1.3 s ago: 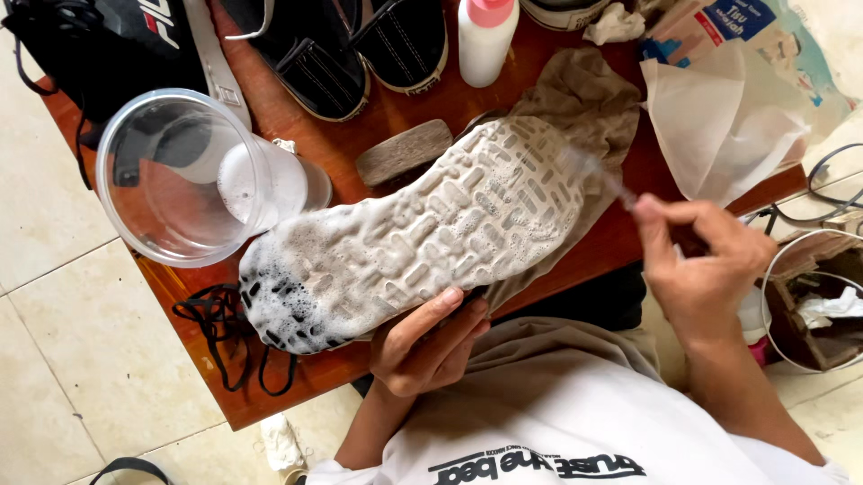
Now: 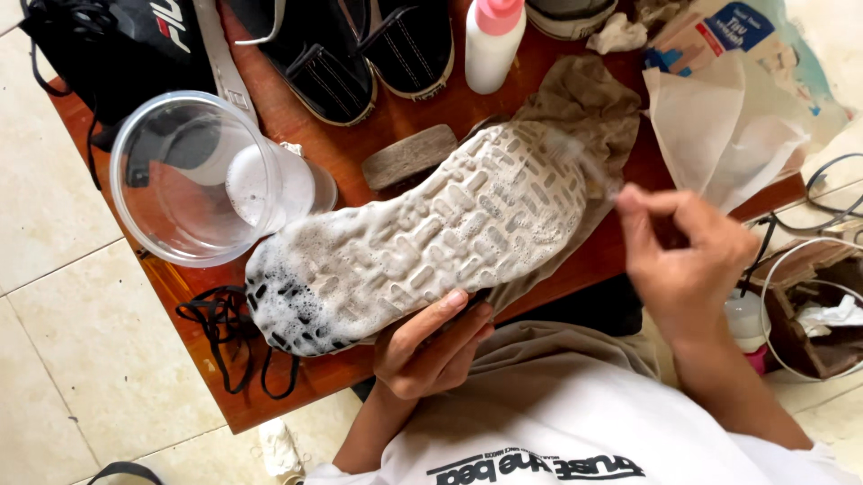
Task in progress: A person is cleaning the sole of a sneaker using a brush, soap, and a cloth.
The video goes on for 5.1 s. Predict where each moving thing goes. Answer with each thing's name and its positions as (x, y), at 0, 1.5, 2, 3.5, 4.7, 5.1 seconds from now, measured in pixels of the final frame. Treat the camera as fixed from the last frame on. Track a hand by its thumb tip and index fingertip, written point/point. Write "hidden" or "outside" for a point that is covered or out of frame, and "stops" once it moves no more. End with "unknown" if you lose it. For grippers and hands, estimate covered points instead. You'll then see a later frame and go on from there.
clear plastic toothbrush: (619, 194) (605, 162) (574, 236) (615, 210) (594, 179) (574, 188)
right hand: (621, 197)/(628, 209) (608, 163)/(620, 176) (571, 231)/(580, 233) (620, 213)/(627, 229) (597, 181)/(611, 190) (574, 197)/(586, 195)

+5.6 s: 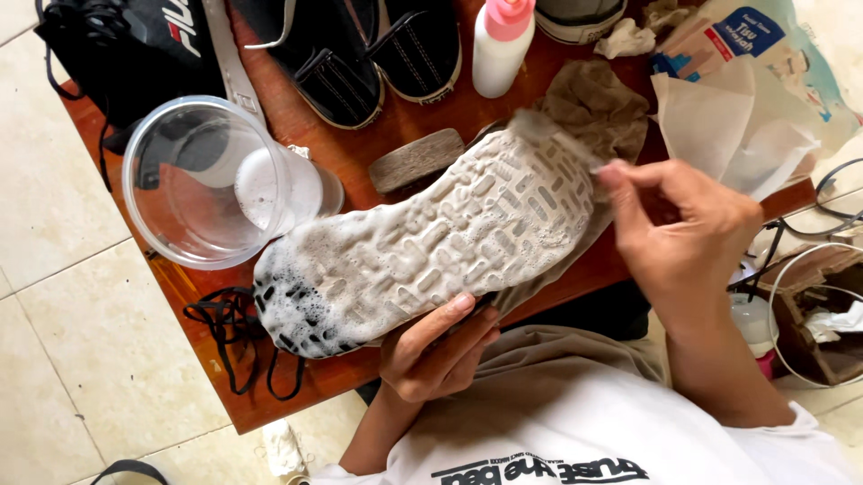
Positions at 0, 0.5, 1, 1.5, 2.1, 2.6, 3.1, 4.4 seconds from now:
clear plastic toothbrush: (600, 167) (619, 241) (646, 230) (634, 212) (634, 219) (644, 198) (626, 237) (625, 208)
right hand: (600, 171)/(612, 174) (624, 245)/(637, 253) (654, 231)/(660, 240) (644, 216)/(653, 228) (645, 222)/(653, 225) (652, 199)/(663, 209) (634, 241)/(639, 250) (631, 215)/(644, 231)

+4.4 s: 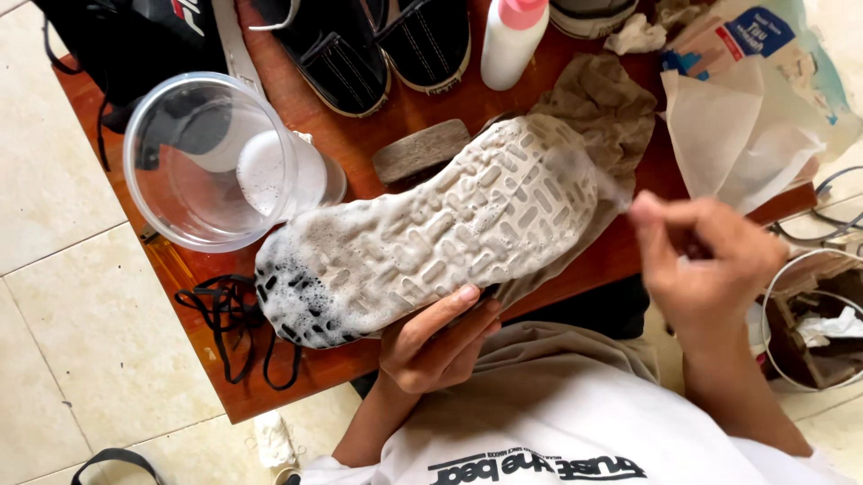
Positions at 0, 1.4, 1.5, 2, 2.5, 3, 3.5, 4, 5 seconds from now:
clear plastic toothbrush: (627, 205) (603, 224) (636, 179) (585, 251) (609, 227) (637, 197) (604, 254) (636, 209) (610, 252)
right hand: (633, 211)/(645, 228) (615, 227)/(618, 241) (645, 175)/(653, 189) (601, 244)/(596, 256) (617, 224)/(625, 245) (644, 195)/(655, 205) (614, 261)/(620, 259) (645, 205)/(651, 221) (612, 251)/(626, 258)

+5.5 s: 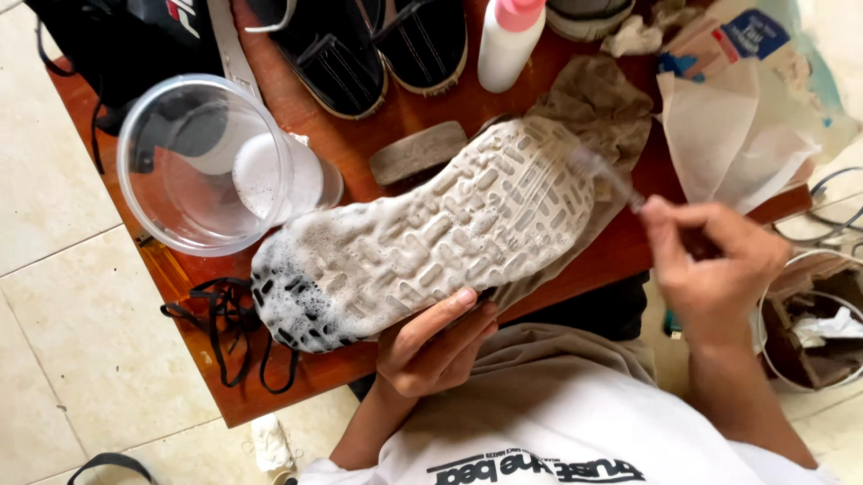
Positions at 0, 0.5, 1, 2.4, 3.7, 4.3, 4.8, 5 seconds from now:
sneaker with soapy white sole: (425, 240) (424, 242) (424, 244) (419, 259) (422, 251) (420, 254) (429, 254) (426, 248)
clear plastic toothbrush: (639, 205) (594, 230) (613, 191) (598, 206) (598, 193) (588, 224) (610, 207) (603, 200)
left hand: (482, 319)/(489, 309) (483, 319)/(487, 311) (486, 323)/(487, 316) (487, 349)/(490, 337) (487, 340)/(490, 328) (489, 338)/(488, 331) (490, 333)/(490, 328) (489, 328)/(490, 322)
right hand: (646, 210)/(656, 224) (603, 234)/(605, 246) (620, 192)/(631, 198) (611, 212)/(625, 212) (608, 197)/(619, 198) (598, 225)/(604, 224) (615, 195)/(630, 210) (603, 193)/(622, 207)

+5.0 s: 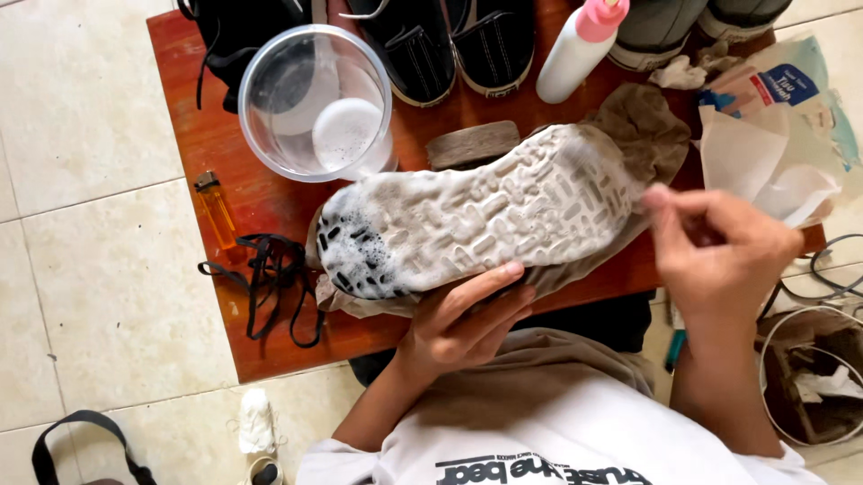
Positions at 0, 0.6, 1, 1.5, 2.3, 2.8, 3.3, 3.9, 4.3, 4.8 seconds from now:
clear plastic toothbrush: (641, 199) (596, 225) (625, 204) (613, 221) (642, 196) (605, 225) (648, 186) (657, 209) (667, 209) (631, 267)
right hand: (643, 191)/(656, 209) (610, 225)/(616, 236) (626, 194)/(642, 212) (613, 220)/(622, 230) (651, 186)/(665, 203) (607, 216)/(621, 234) (653, 180)/(666, 196) (659, 208)/(666, 228) (675, 207)/(682, 223) (641, 278)/(645, 275)

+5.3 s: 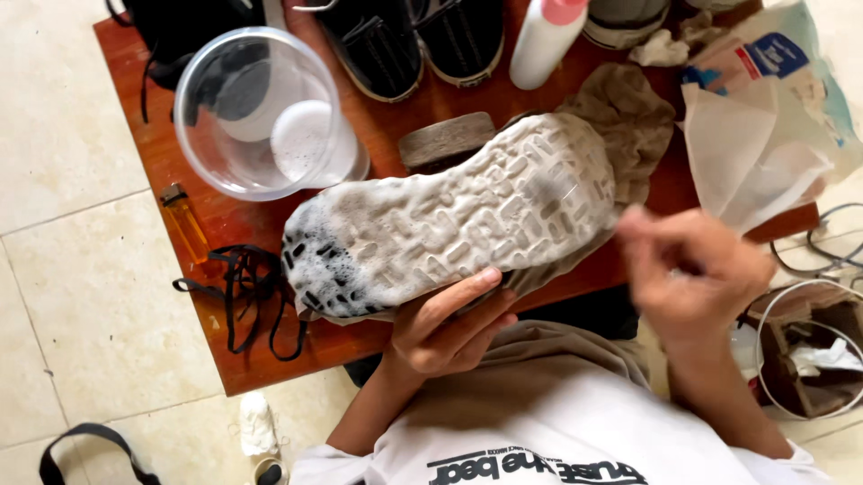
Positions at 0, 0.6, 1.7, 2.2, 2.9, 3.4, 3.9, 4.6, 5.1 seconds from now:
sneaker with soapy white sole: (449, 224) (447, 220) (449, 224) (445, 225) (450, 233) (439, 242) (421, 251) (432, 248) (444, 232)
clear plastic toothbrush: (616, 224) (601, 197) (541, 270) (644, 199) (653, 181) (657, 170) (427, 105) (317, 119) (317, 119)
left hand: (507, 311)/(506, 294) (515, 329)/(507, 303) (514, 330)/(502, 302) (412, 316)/(397, 318) (377, 292)/(311, 240) (380, 302)/(316, 234) (381, 300)/(296, 234) (385, 298)/(223, 270) (401, 295)/(296, 333)
right hand: (629, 216)/(624, 231) (605, 197)/(618, 209) (541, 268)/(551, 281) (614, 237)/(651, 202) (607, 213)/(647, 207) (628, 211)/(666, 178) (453, 115)/(451, 108) (524, 74)/(526, 72) (669, 57)/(644, 23)

